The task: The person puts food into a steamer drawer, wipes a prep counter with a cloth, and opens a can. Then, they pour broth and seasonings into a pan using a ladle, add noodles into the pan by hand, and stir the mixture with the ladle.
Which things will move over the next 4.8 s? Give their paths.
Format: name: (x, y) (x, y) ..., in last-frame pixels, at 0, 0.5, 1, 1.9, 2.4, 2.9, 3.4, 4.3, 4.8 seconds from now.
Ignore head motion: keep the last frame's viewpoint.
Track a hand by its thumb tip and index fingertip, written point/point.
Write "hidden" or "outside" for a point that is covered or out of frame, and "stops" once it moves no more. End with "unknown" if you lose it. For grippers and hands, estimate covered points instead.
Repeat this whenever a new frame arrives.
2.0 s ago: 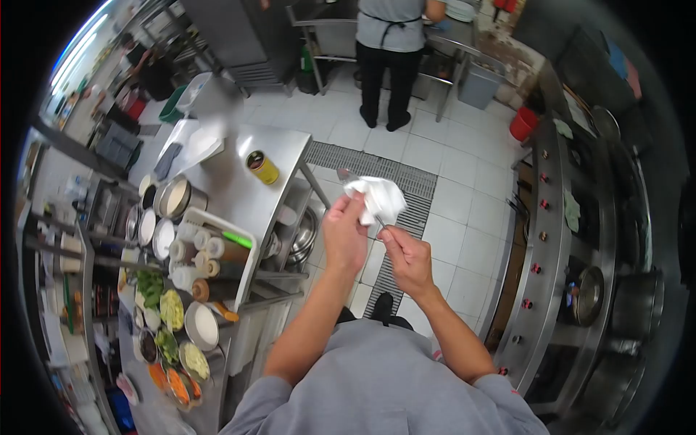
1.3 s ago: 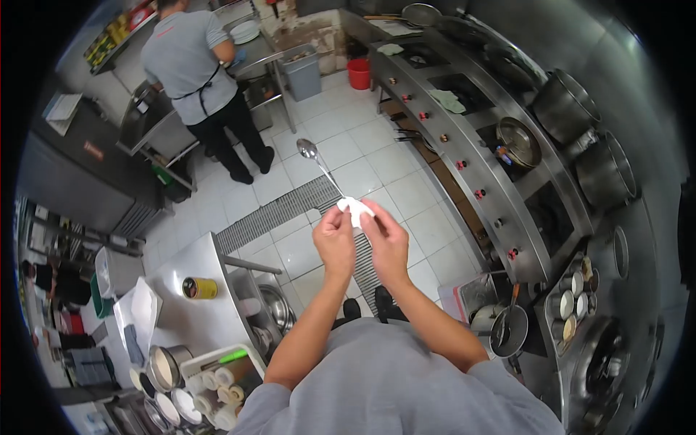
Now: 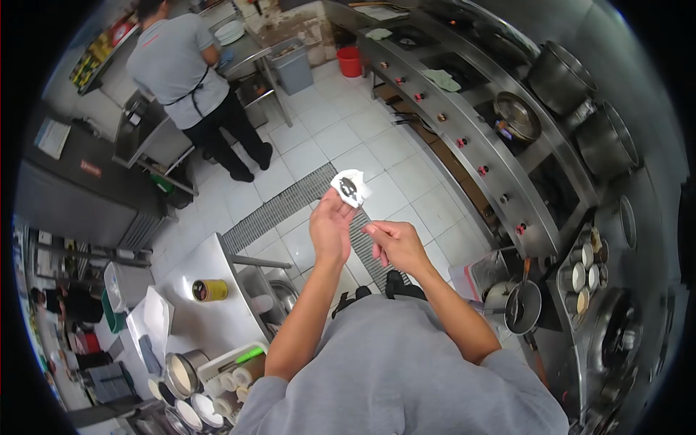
metal spoon: (360, 207) (381, 223) (369, 227) (355, 223) (327, 218) (304, 182) (378, 174) (524, 253) (550, 248)
white paper towel: (351, 186) (367, 202) (351, 204) (320, 195) (295, 201) (321, 196) (382, 225) (519, 232) (553, 230)
left hand: (331, 192)/(344, 181) (365, 204)/(361, 195) (352, 207)/(345, 200) (324, 196)/(313, 191) (297, 201)/(291, 194) (320, 200)/(322, 195) (386, 227)/(387, 224) (520, 235)/(517, 229) (553, 237)/(552, 231)
right hand: (371, 228)/(364, 236) (392, 241)/(390, 251) (383, 242)/(379, 250) (372, 242)/(370, 244) (358, 242)/(354, 241) (346, 210)/(338, 216) (408, 210)/(391, 206) (527, 270)/(525, 270) (555, 264)/(549, 266)

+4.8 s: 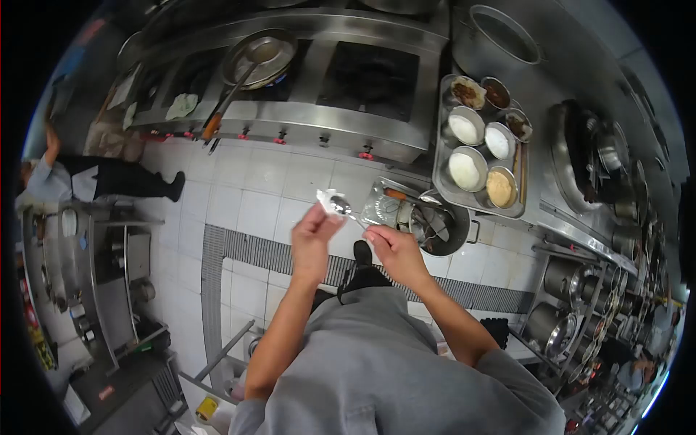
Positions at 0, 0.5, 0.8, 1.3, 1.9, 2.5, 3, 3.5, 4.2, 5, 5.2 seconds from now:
metal spoon: (353, 216) (478, 174) hidden hidden hidden hidden hidden hidden hidden hidden hidden
white paper towel: (329, 201) (281, 237) (267, 276) (221, 340) (217, 362) (231, 195) (220, 134) hidden hidden hidden hidden
steel ladle with wooden handle: (234, 89) (234, 89) (234, 89) (234, 89) (234, 89) (234, 89) (226, 122) (289, 92) (267, 70) (257, 68) (264, 67)
slim sauce squeeze bottle with beige cap: outside outside outside outside outside (219, 433) (180, 396) (134, 154) (210, 70) (206, 73) (220, 58)
left hand: (332, 215)/(333, 199) (279, 242)/(284, 231) (267, 280)/(271, 272) (228, 348)/(218, 344) outside outside (164, 403)/(171, 420) (150, 147)/(131, 149) (228, 60)/(227, 52) (223, 58)/(223, 52) (224, 59)/(218, 49)
right hand: (374, 234)/(371, 236) (495, 186)/(496, 184) (483, 180)/(489, 174) (220, 342)/(217, 329) (215, 361)/(218, 365) (227, 200)/(225, 196) (208, 114)/(212, 125) (287, 121)/(294, 110) (266, 112)/(272, 105) (256, 104)/(261, 98) (263, 102)/(268, 96)

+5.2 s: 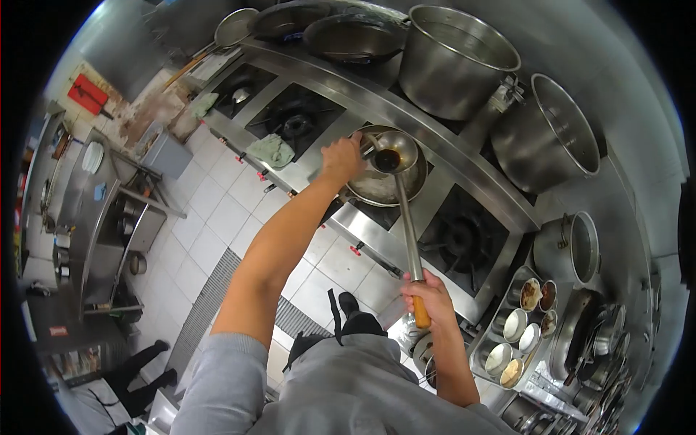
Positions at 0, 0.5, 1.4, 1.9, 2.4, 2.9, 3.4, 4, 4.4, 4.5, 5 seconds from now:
steel ladle with wooden handle: (408, 223) (417, 232) (403, 213) (426, 187) (428, 214) (418, 223) (414, 229) (417, 221) (413, 223) (413, 222) (425, 232)
slim sauce squeeze bottle with beige cap: (355, 152) (203, 268) outside stops
wide dark sauce squeeze bottle with brown cap: outside outside outside outside outside (186, 335) (356, 168) (369, 168) (363, 167) (363, 166) (366, 159)
left hand: (360, 159)/(356, 138) (218, 266)/(189, 254) outside outside outside (192, 335)/(162, 321) (355, 192)/(341, 157) (370, 188)/(355, 161) (363, 186)/(347, 162) (362, 186)/(346, 162) (372, 178)/(348, 142)
right hand: (404, 288)/(407, 276) (411, 263)/(412, 256) (401, 259)/(411, 263) (421, 256)/(437, 257) (418, 274)/(424, 261) (405, 289)/(410, 277) (413, 309)/(415, 297) (416, 297)/(418, 286) (415, 298)/(415, 287) (416, 299)/(415, 288) (426, 294)/(424, 282)

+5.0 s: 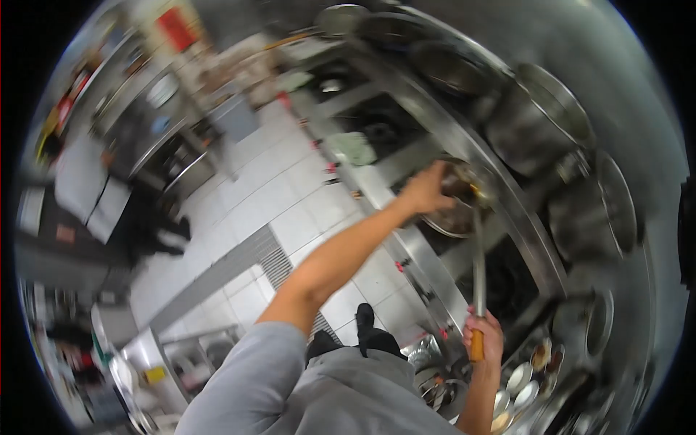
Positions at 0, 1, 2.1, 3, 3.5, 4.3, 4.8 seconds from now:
wide dark sauce squeeze bottle with brown cap: (450, 185) outside outside stops
left hand: (452, 203)/(440, 165) outside outside (326, 415)/(325, 421) (339, 433)/(347, 434) outside outside
right hand: (471, 320)/(470, 309) (416, 246)/(419, 244) (55, 124)/(59, 117) (234, 283)/(234, 279) (243, 398)/(238, 396) outside outside

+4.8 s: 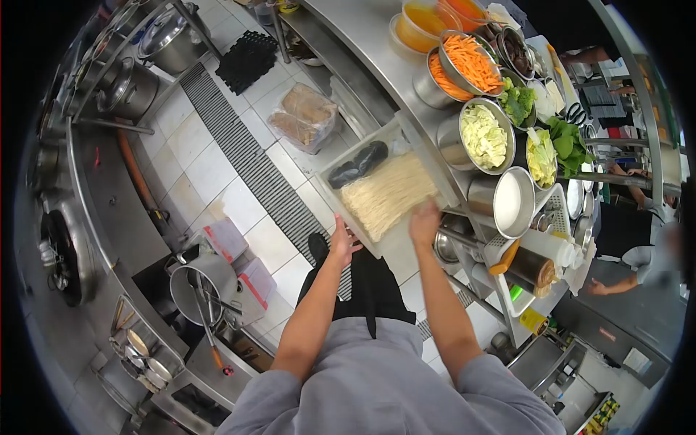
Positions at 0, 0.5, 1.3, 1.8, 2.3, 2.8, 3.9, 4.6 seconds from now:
flat sheet of dried noodles: (388, 195) (386, 191) (423, 204) (428, 201) (432, 202) (432, 208) (422, 240) (407, 235)
thick block of dried noodles: hidden hidden (384, 182) (384, 182) (384, 182) (381, 184) (380, 175) (349, 167)
left hand: (336, 213)/(352, 220) (341, 215)/(352, 225) (385, 214)/(378, 188) (400, 201)/(383, 185) (389, 194)/(374, 172) (399, 204)/(388, 186) (379, 167)/(376, 161) (319, 175)/(329, 161)
right hand: (411, 207)/(427, 198) (396, 188)/(401, 193) (439, 209)/(433, 206) (441, 208)/(433, 203) (444, 212)/(434, 205) (443, 223)/(431, 216) (424, 259)/(419, 249) (407, 244)/(402, 238)

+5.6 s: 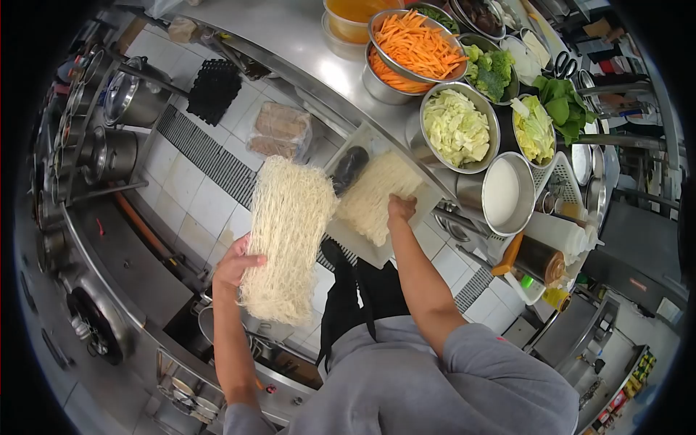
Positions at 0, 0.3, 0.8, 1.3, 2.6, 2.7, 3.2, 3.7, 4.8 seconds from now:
translucent plastic bin: (378, 194) (378, 194) (378, 194) (378, 194) (378, 194) (378, 194) (367, 194) (388, 169) hidden
flat sheet of dried noodles: (381, 196) (376, 196) (404, 238) (424, 284) (263, 281) (258, 282) (230, 297) (219, 303) outside
thick block of dried noodles: (286, 239) (282, 243) (289, 233) (374, 213) (388, 252) (388, 252) (388, 252) (388, 252) hidden
left hand: (265, 261)/(269, 233) (261, 264)/(264, 236) (269, 247)/(274, 219) (374, 207)/(367, 184) (263, 331)/(256, 313) (256, 331)/(252, 312) (233, 342)/(232, 326) (230, 346)/(227, 330) outside
right hand: (390, 193)/(412, 197) (386, 189)/(400, 185) (421, 241)/(411, 232) (442, 291)/(430, 275) (330, 239)/(337, 225) (376, 209)/(392, 189) (396, 197)/(423, 177) (386, 210)/(426, 178) (307, 333)/(295, 327)

